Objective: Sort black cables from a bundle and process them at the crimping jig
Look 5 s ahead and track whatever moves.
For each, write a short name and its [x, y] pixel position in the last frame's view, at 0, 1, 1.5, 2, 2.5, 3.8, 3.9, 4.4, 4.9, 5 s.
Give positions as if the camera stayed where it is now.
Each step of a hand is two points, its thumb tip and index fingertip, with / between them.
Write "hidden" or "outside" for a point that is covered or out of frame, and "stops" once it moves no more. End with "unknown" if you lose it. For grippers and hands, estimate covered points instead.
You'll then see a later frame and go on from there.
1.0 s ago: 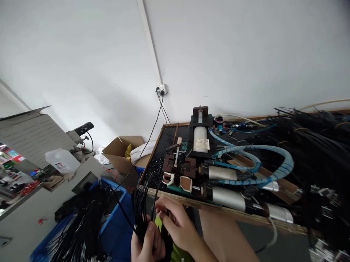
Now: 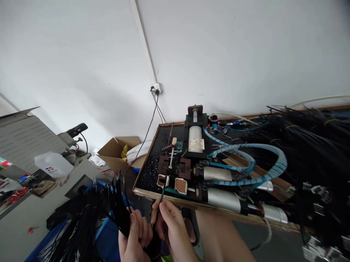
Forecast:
bundle of black cables: [121, 217] [128, 214] [129, 216] [140, 223] [132, 220] [123, 223] [124, 224] [124, 226] stops
single black cable: hidden hidden hidden [150, 207] [167, 202] [167, 196] [167, 196] [164, 199] [159, 200] [155, 204]
left hand: [137, 210]/[139, 227] [142, 210]/[143, 216] [144, 211]/[145, 216] [149, 224]/[148, 216] [146, 222]/[150, 230] [141, 219]/[145, 228] [141, 219]/[146, 228] unknown
right hand: [162, 200]/[154, 210] [165, 195]/[163, 204] [165, 194]/[160, 201] [153, 214]/[154, 219] [164, 204]/[158, 209] [167, 196]/[167, 205] [167, 197]/[168, 206] [163, 195]/[160, 209] [158, 200]/[158, 219] [157, 205]/[159, 226]

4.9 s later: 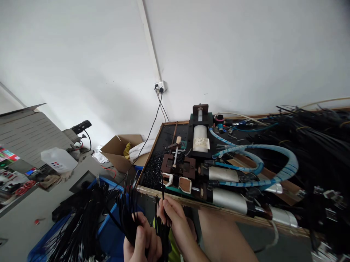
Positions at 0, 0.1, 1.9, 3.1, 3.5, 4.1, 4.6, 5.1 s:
bundle of black cables: [129, 224] [128, 224] hidden hidden [121, 254] [134, 235] [127, 237] [136, 227]
right hand: [162, 198]/[161, 217] [161, 203]/[163, 224] [168, 214]/[179, 234] [150, 261]/outside [150, 239]/[156, 247] [152, 189]/[145, 190] [147, 217]/[153, 228] [157, 217]/[153, 234]

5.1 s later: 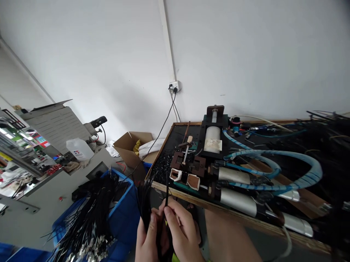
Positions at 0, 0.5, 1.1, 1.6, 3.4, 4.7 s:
bundle of black cables: [145, 211] [137, 202] [139, 204] [142, 205] hidden [142, 199]
single black cable: [166, 202] [181, 191] [179, 191] [178, 191] hidden hidden
left hand: [155, 211]/[160, 211] [148, 199]/[150, 214] [150, 204]/[153, 215] [152, 204]/[156, 215] unknown
right hand: [165, 204]/[161, 218] [182, 191]/[175, 197] [177, 192]/[174, 194] [179, 193]/[177, 194] [162, 219]/[169, 227] [180, 188]/[170, 191]

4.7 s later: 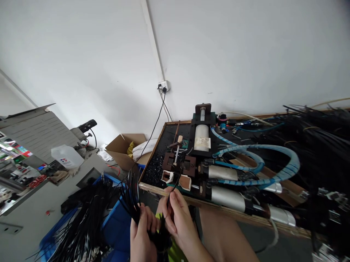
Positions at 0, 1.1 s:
right hand: [171, 190]/[162, 194] [172, 190]/[170, 202]

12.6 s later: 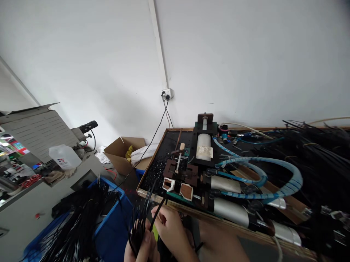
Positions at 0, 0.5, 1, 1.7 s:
bundle of black cables: hidden hidden [120, 233] [128, 221]
single black cable: [158, 210] [160, 213] [164, 207] [170, 202]
right hand: [156, 213]/[151, 216] [152, 229]/[145, 229] [162, 213]/[153, 221] [171, 200]/[165, 208]

